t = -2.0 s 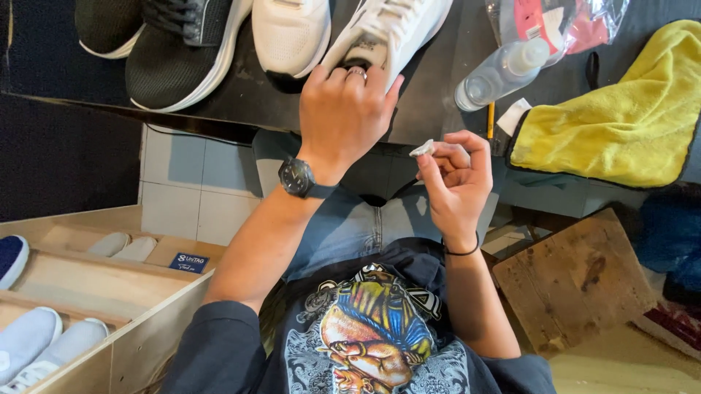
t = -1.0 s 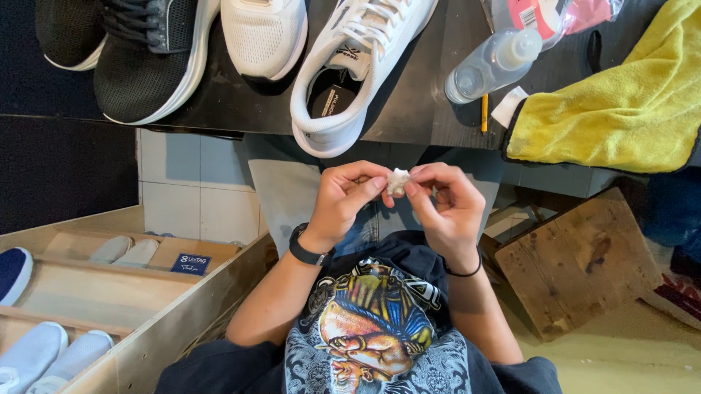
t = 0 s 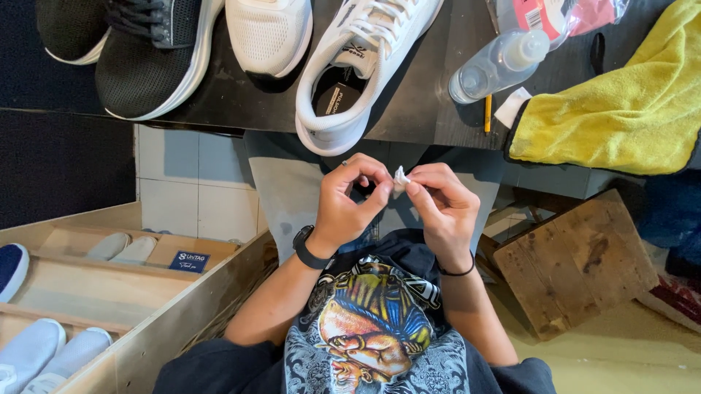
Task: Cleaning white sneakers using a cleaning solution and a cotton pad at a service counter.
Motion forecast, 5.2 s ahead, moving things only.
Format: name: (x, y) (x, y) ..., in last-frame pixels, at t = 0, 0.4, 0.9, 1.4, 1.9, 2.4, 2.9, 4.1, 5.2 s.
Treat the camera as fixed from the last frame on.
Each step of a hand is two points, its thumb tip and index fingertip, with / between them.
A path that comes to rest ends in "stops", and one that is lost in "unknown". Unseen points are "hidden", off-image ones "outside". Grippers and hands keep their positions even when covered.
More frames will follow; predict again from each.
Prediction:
white sneaker: (364, 63) (364, 63) (364, 63) (364, 63) (364, 63) (364, 63) (364, 63) (364, 63) (370, 47)
small white cotton pad: (400, 178) (399, 180) (404, 179) (401, 180) (393, 184) (399, 181) (412, 183) (407, 180) (558, 36)
left hand: (392, 180)/(388, 185) (394, 183)/(395, 183) (403, 185)/(400, 184) (395, 183)/(395, 186) (385, 173)/(384, 199) (387, 177)/(387, 173) (411, 195)/(405, 191) (397, 185)/(391, 162) (365, 126)/(277, 64)
right hand: (410, 180)/(407, 181) (411, 182)/(409, 183) (412, 179)/(414, 174) (414, 182)/(423, 179) (400, 189)/(413, 170) (412, 186)/(424, 165) (418, 179)/(432, 167) (422, 181)/(413, 174) (489, 72)/(541, 47)

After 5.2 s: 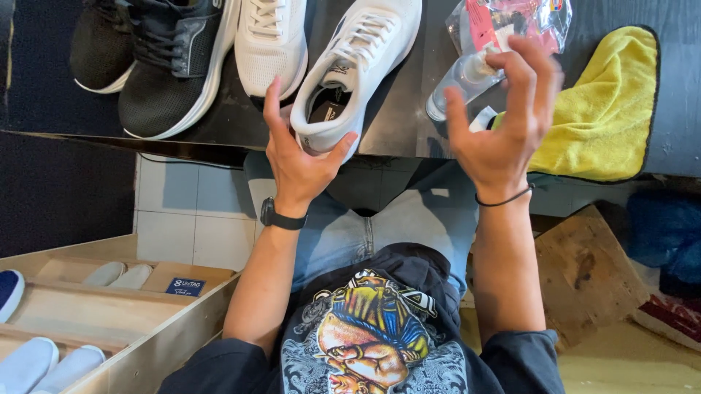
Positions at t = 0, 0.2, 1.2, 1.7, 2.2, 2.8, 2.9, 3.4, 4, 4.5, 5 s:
white sneaker: (356, 71) (345, 72) (335, 77) (359, 83) (352, 83) (351, 84) (347, 84) (351, 81) (365, 83) (363, 82) (361, 87)
small white cotton pad: (498, 53) (507, 70) (492, 75) (475, 78) (480, 75) (377, 138) (359, 139) hidden hidden hidden hidden
left hand: (354, 135)/(278, 83) (330, 129)/(263, 83) (307, 129)/(277, 126) (373, 205)/(288, 93) (359, 188)/(291, 139) (367, 171)/(317, 110) (367, 177)/(323, 110) (344, 195)/(335, 107) (345, 154)/(346, 109) (359, 177)/(348, 109) (364, 171)/(347, 105)
right hand: (450, 83)/(486, 61) (454, 80)/(514, 57) (438, 93)/(490, 77) (470, 78)/(481, 75) (471, 80)/(484, 77) (379, 146)/(381, 147) (356, 144)/(358, 142) (347, 157)/(358, 156) (357, 162)/(367, 161) (346, 199)/(347, 186) (352, 175)/(360, 167)

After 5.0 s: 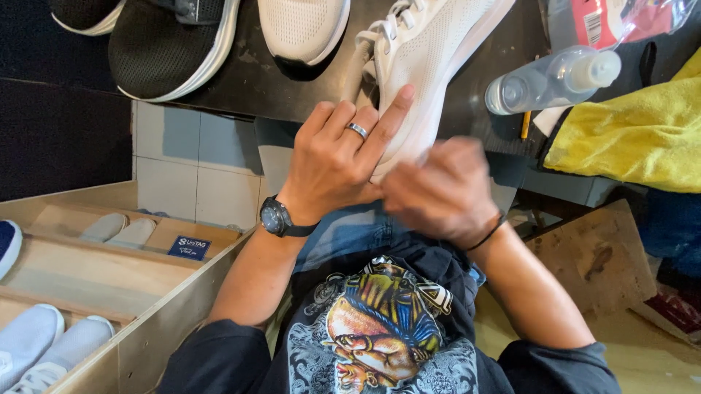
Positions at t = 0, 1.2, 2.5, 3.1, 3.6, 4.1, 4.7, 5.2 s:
white sneaker: (427, 63) (425, 66) (438, 56) (433, 58) (433, 83) (421, 118) stops
left hand: (419, 175)/(408, 88) (421, 187)/(407, 88) (405, 148)/(413, 94) (418, 183)/(416, 95) (425, 185)/(421, 94) (424, 168)/(413, 86) (424, 159)/(402, 86) (425, 171)/(408, 85)
right hand: (399, 172)/(408, 163) (396, 180)/(402, 181) (379, 183)/(387, 182) (391, 187)/(397, 189) (405, 180)/(409, 189) (419, 168)/(426, 177) (397, 170)/(403, 176) (404, 167)/(410, 174)

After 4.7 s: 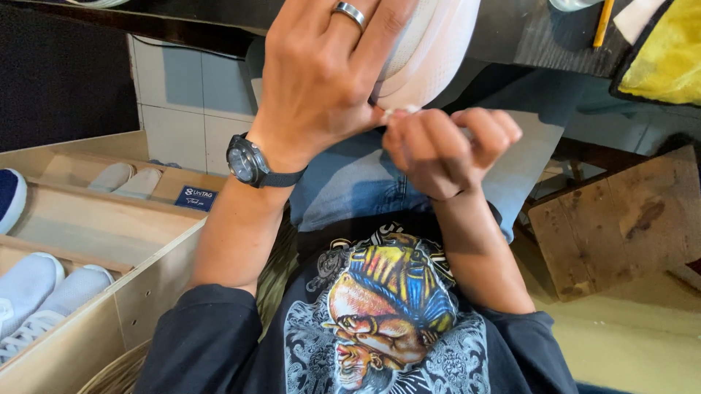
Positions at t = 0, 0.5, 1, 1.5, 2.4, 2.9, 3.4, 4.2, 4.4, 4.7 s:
white sneaker: (427, 38) (432, 34) outside outside outside outside outside (505, 11) (506, 18) (503, 24)
small white cotton pad: (399, 112) (417, 106) (392, 90) (363, 70) (393, 42) (565, 28) outside hidden hidden hidden
clear plastic pump bottle: (572, 3) (572, 3) (572, 3) (572, 3) (572, 3) (572, 3) outside outside stops
left hand: (440, 95)/outside (438, 113)/outside (447, 91)/outside (362, 68)/outside (333, 126)/outside (364, 106)/outside (379, 122)/outside (393, 115)/outside (394, 117)/outside (396, 120)/outside
right hand: (402, 113)/(410, 122) (412, 109)/(419, 119) (479, 11)/(471, 24) (368, 76)/(369, 69) (390, 47)/(385, 52) (588, 33)/(560, 48) outside (589, 52)/(595, 63) (611, 67)/(604, 79) (623, 71)/(618, 85)

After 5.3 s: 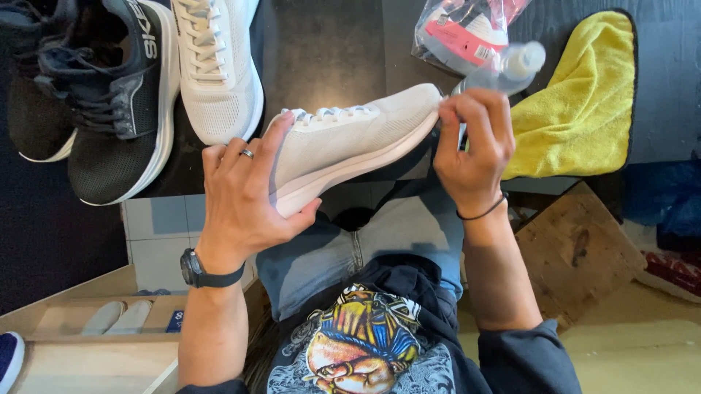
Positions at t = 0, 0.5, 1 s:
right hand: (452, 103)/(446, 108) (453, 99)/(447, 98) (441, 114)/(431, 113)

